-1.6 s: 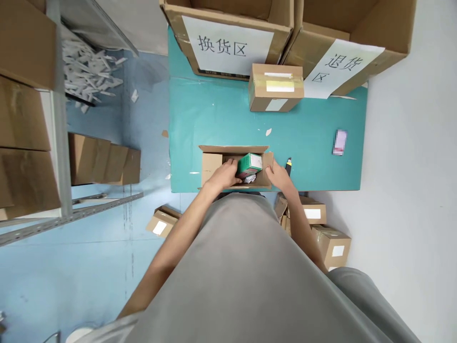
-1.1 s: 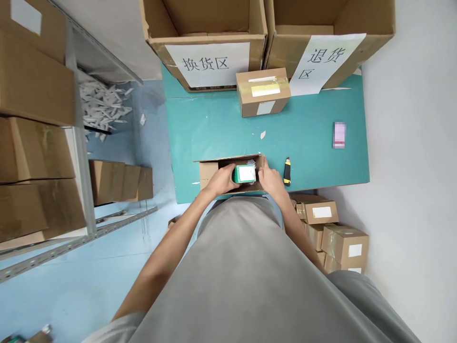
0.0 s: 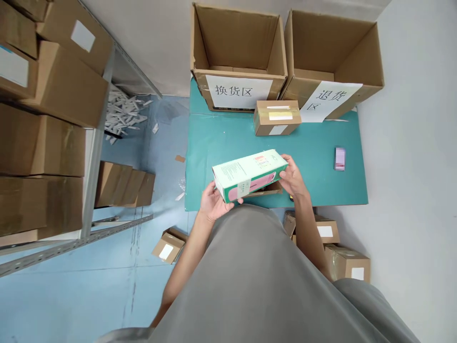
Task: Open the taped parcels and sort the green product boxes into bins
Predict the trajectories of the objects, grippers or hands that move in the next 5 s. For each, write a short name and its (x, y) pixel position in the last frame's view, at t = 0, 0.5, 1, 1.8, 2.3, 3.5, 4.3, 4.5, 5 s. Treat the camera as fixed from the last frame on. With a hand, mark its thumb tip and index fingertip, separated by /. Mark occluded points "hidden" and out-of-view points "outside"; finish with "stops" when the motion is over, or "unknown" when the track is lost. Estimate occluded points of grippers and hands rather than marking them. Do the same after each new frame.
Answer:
green product box: (249, 174) (249, 177) (244, 168) (244, 154) (256, 155) (251, 154) (263, 155) (259, 155) (257, 157)
left hand: (219, 177)/(242, 179) (236, 180)/(255, 179) (247, 177)/(234, 158) (246, 176)/(236, 171) (241, 175)/(242, 175) (246, 177)/(246, 169) (252, 172)/(258, 172) (255, 175)/(253, 168) (242, 174)/(249, 175)
right hand: (279, 171)/(276, 158) (260, 153)/(256, 145) (244, 160)/(255, 147) (254, 155)/(263, 143) (264, 155)/(264, 152) (261, 159)/(263, 152) (272, 159)/(270, 157) (271, 159)/(268, 155) (264, 159)/(265, 154)

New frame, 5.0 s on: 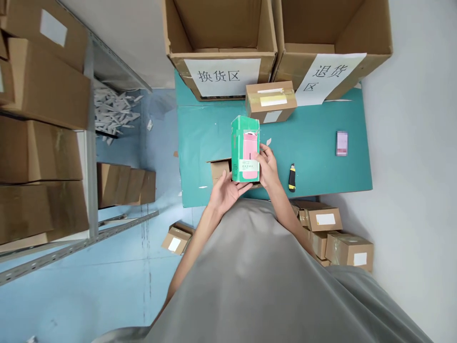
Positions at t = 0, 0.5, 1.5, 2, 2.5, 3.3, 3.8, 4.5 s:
green product box: (246, 150) (235, 152) (231, 151) (217, 171) (230, 151) (226, 153) (238, 164) (233, 118)
left hand: (230, 169)/(240, 169) (235, 177)/(228, 170) (216, 168)/(216, 158) (206, 144)/(208, 142) (212, 176)/(209, 167) (221, 140)/(204, 131) (237, 183)/(216, 160) (228, 131)/(222, 124)
right hand: (252, 151)/(255, 146) (243, 156)/(250, 148) (236, 156)/(241, 139) (224, 199)/(218, 203) (240, 151)/(250, 127) (231, 155)/(222, 166) (245, 145)/(239, 152) (235, 142)/(242, 125)

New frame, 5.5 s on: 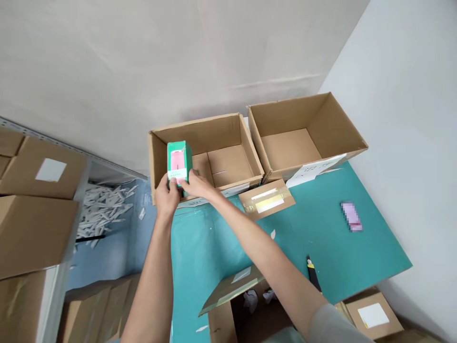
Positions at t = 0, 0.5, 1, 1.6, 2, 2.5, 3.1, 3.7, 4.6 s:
opened cardboard carton: (246, 305) (246, 305) (246, 305) (246, 305) (259, 291) outside outside stops
green product box: (179, 164) (180, 165) (184, 178) (185, 172) (185, 172) (185, 172) (185, 172) (185, 172) hidden
left hand: (174, 176)/(176, 171) (180, 182)/(177, 180) (187, 190)/(187, 187) (193, 310)/(198, 291) (207, 339)/(218, 318) unknown
right hand: (177, 181)/(187, 172) (175, 182)/(188, 177) (187, 188)/(182, 184) (294, 251)/(289, 237) unknown

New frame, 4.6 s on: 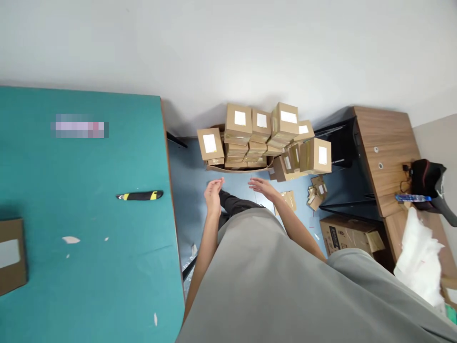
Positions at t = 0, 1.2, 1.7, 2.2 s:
medium taped parcel: (286, 121) (292, 112) (274, 114) (57, 265)
left hand: (218, 183)/(218, 183) (295, 124)/(287, 123) (266, 108)/(256, 103) (132, 222)/(93, 231)
right hand: (250, 182)/(249, 181) (296, 124)/(292, 127) (285, 108)/(282, 108) (135, 213)/(134, 210)

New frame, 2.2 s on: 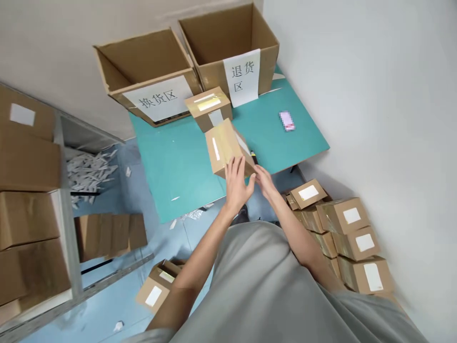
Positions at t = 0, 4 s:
medium taped parcel: (228, 150) (147, 161)
left hand: (256, 174)/(248, 157) (354, 235)/(351, 226)
right hand: (253, 168)/(252, 166) (371, 251)/(367, 248)

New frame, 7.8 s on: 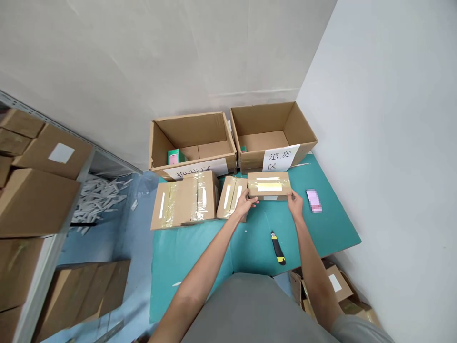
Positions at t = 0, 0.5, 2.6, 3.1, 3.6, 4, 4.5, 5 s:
taped parcel with yellow strip: (269, 186) (276, 201) (236, 265) (225, 269) (228, 267) (227, 266) (231, 263) (230, 258)
left hand: (259, 197)/(254, 188) (264, 224)/(261, 208) (217, 293)/(212, 273) (205, 280)/(206, 281) (207, 304)/(209, 293) (201, 286)/(201, 277) (211, 293)/(210, 277) (208, 275)/(209, 272)
right hand: (288, 192)/(286, 188) (284, 219)/(290, 210) (255, 283)/(263, 252) (247, 275)/(250, 257) (253, 282)/(253, 268) (254, 266)/(253, 254) (251, 273)/(252, 259) (249, 257)/(249, 249)

